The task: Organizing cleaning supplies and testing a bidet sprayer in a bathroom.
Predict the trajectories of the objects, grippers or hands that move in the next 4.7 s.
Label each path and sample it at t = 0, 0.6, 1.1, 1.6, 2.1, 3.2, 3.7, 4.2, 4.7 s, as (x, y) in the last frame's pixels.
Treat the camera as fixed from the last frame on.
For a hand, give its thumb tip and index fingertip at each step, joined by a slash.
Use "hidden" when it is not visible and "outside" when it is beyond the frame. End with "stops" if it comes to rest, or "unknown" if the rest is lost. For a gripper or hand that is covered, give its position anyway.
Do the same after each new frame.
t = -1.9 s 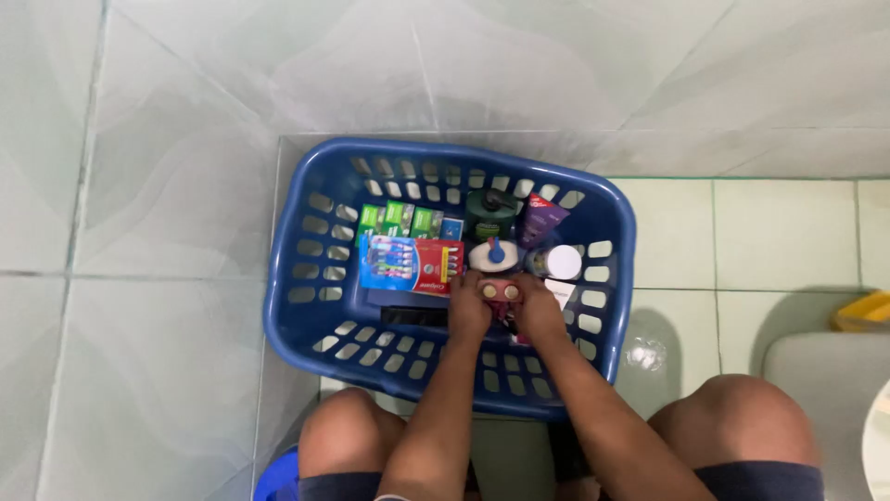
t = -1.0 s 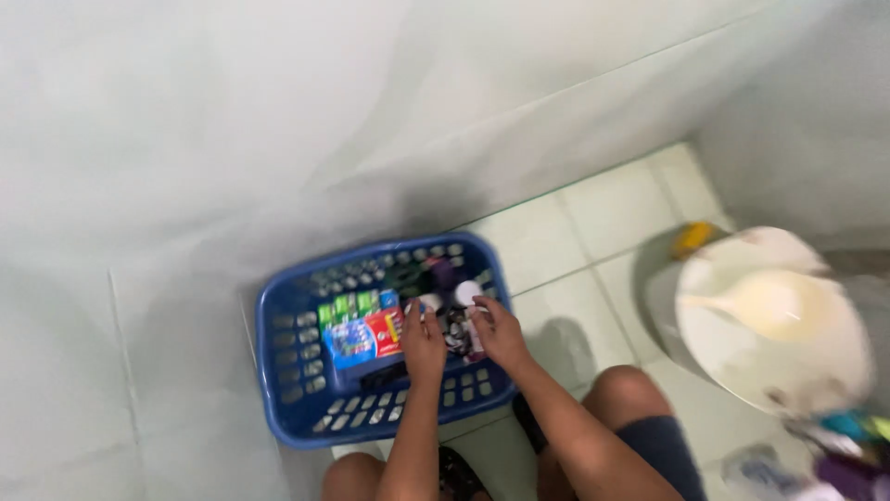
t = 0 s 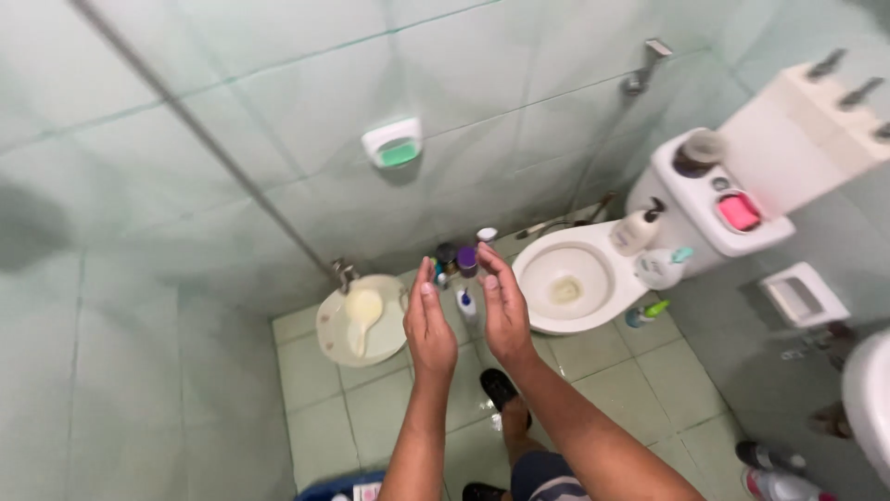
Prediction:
chrome bidet sprayer: (651, 60) (651, 60) (651, 60) (651, 60) (651, 60) (634, 90) (584, 181) (551, 219) (546, 224)
left hand: (424, 285)/(426, 260) (534, 209)/(523, 176) (610, 174)/(603, 154) (606, 155)/(604, 151) (609, 138)/(604, 135) (517, 184)/(518, 186) (481, 226)/(489, 226) (486, 269)/(483, 269) (456, 288)/(452, 285)
right hand: (491, 276)/(484, 249) (622, 218)/(623, 176) (732, 203)/(728, 179) (659, 182)/(702, 163) (657, 132)/(681, 119) (653, 96)/(632, 110) (600, 185)/(606, 199) (562, 228)/(565, 238) (555, 228)/(560, 236)

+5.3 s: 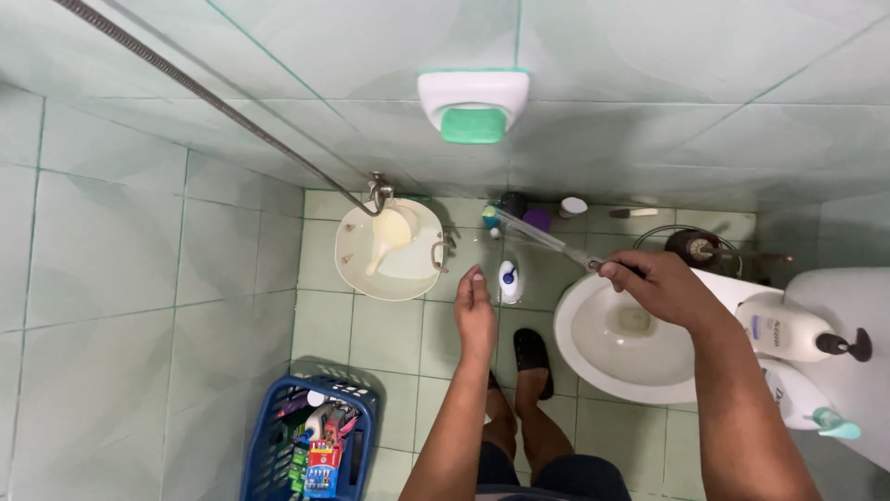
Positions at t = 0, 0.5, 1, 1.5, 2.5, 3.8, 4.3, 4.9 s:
chrome bidet sprayer: (595, 264) (573, 299) (546, 326) (489, 305) (454, 314) (485, 300) (509, 296) (508, 301)
left hand: (478, 277)/(481, 266) (461, 267)/(464, 258) (344, 222)/(359, 240) (210, 197)/(239, 218) (436, 305)/(444, 280) (498, 321)/(481, 276) (521, 313)/(508, 294) (523, 317)/(514, 306)
right hand: (606, 268)/(610, 278) (582, 302)/(581, 298) (557, 330)/(545, 316) (496, 311)/(488, 296) (473, 322)/(456, 308) (451, 265)/(442, 277) (437, 199)/(430, 210) (454, 194)/(441, 191)

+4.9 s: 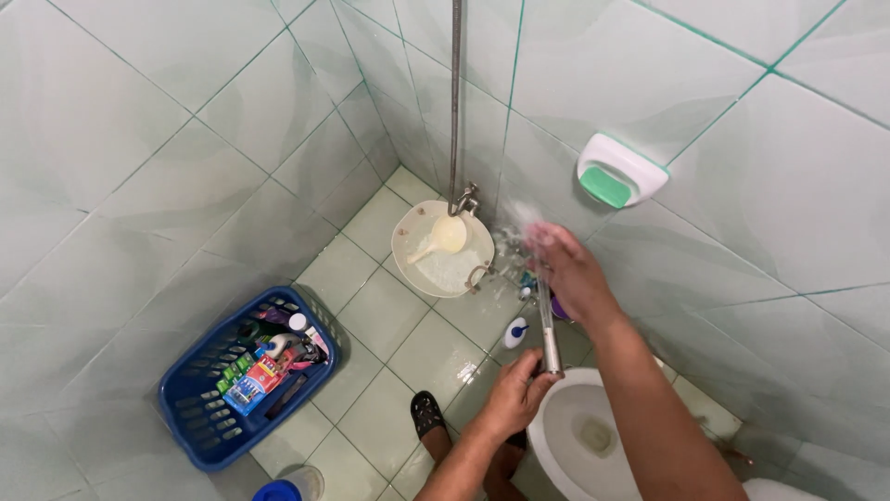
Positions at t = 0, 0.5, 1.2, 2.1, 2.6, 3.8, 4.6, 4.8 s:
chrome bidet sprayer: (551, 355) (604, 327) (652, 392) (655, 429) (681, 421) (663, 425) (675, 439) (653, 438)
left hand: (558, 375)/(553, 362) (602, 351)/(603, 324) (564, 340)/(568, 327) (573, 337)/(579, 323) (591, 341)/(596, 330) (571, 341)/(575, 326) (578, 348)/(582, 333) (573, 348)/(577, 333)
right hand: (547, 243)/(534, 235) (602, 346)/(597, 309) (656, 417)/(644, 386) (656, 458)/(640, 427) (680, 450)/(666, 421) (661, 451)/(649, 419) (667, 461)/(653, 428) (654, 465)/(639, 431)

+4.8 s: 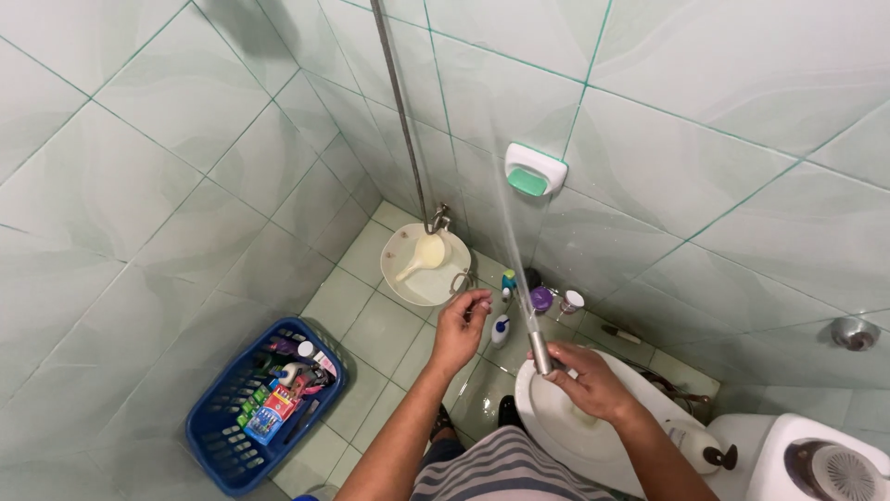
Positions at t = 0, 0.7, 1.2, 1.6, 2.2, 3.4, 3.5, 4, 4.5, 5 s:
chrome bidet sprayer: (542, 355) (540, 350) (539, 333) (550, 313) (521, 329) (571, 354) (580, 352) (574, 365) (565, 372) (580, 354)
left hand: (485, 303)/(488, 292) (469, 309)/(473, 299) (458, 306)/(462, 297) (455, 305)/(459, 297) (459, 329)/(462, 322) (465, 330)/(468, 324) (469, 333)/(473, 327) (485, 336)/(488, 330) (501, 342)/(506, 336) (559, 385)/(565, 343)
right hand: (544, 373)/(533, 352) (544, 366)/(531, 349) (548, 348)/(536, 344) (557, 325)/(546, 325) (528, 343)/(520, 333) (578, 367)/(574, 352) (587, 366)/(582, 352) (582, 378)/(579, 366) (570, 387)/(567, 372) (571, 362)/(575, 348)

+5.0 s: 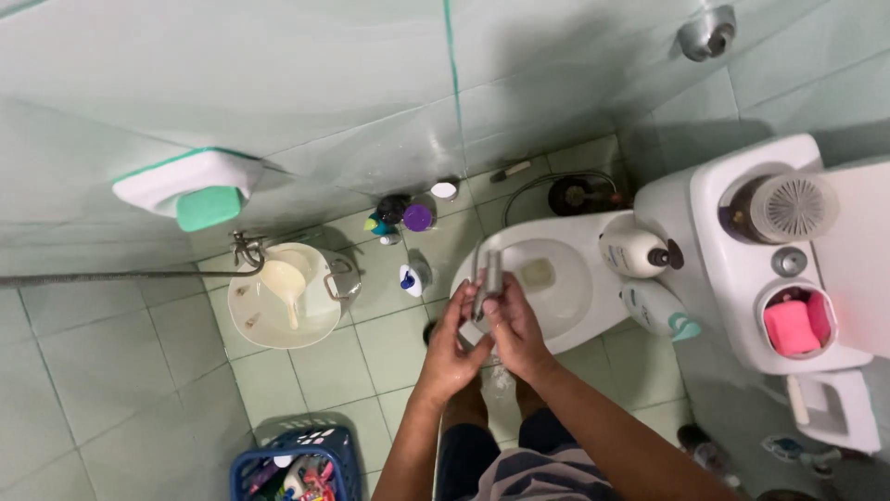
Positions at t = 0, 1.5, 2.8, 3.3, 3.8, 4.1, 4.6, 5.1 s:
chrome bidet sprayer: (491, 281) (540, 231) (526, 231) (530, 234) (533, 240) (560, 242) (686, 229) (688, 231)
left hand: (492, 336)/(466, 281) (515, 252)/(522, 235) (506, 253)/(510, 235) (510, 258)/(515, 238) (512, 266)/(517, 244) (536, 266)/(538, 243) (596, 268)/(605, 248) (586, 266)/(595, 248)
right hand: (487, 304)/(481, 277) (552, 225)/(544, 226) (536, 223)/(530, 218) (538, 228)/(534, 221) (541, 234)/(533, 232) (550, 249)/(551, 231) (674, 251)/(663, 221) (678, 254)/(669, 222)

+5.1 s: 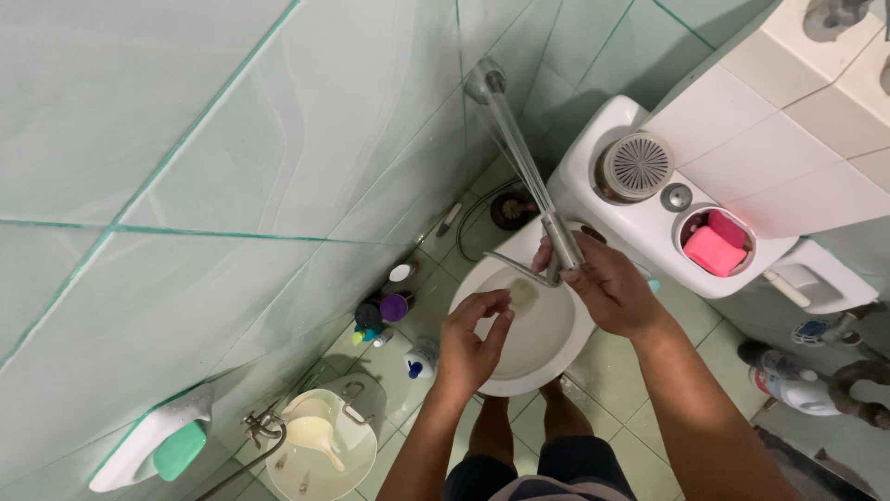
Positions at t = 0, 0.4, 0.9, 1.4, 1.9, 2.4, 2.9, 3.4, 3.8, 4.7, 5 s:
chrome bidet sprayer: (562, 246) (569, 227) (576, 148) (488, 46) (485, 32) (478, 52) stops
white bottle with dark pump: (568, 244) (568, 244) (568, 244) (568, 244) (568, 244) (568, 244) (568, 244) (568, 244) (568, 244) (568, 257) (555, 259)
left hand: (507, 313)/(505, 292) (507, 312)/(504, 292) (489, 309)/(483, 291) (476, 299)/(471, 280) (463, 305)/(459, 287) (467, 316)/(457, 298) (584, 296)/(573, 261) (575, 293)/(570, 258) (597, 283)/(601, 247) (570, 248)/(556, 242) (568, 241)/(555, 234)
right hand: (565, 274)/(544, 244) (572, 252)/(551, 222) (555, 176)/(551, 139) (481, 77)/(478, 47) (485, 60)/(476, 29) (509, 140)/(530, 73) (611, 340)/(627, 314) (578, 309)/(598, 282) (606, 302)/(629, 282) (568, 283)/(579, 262) (546, 271)/(559, 249)

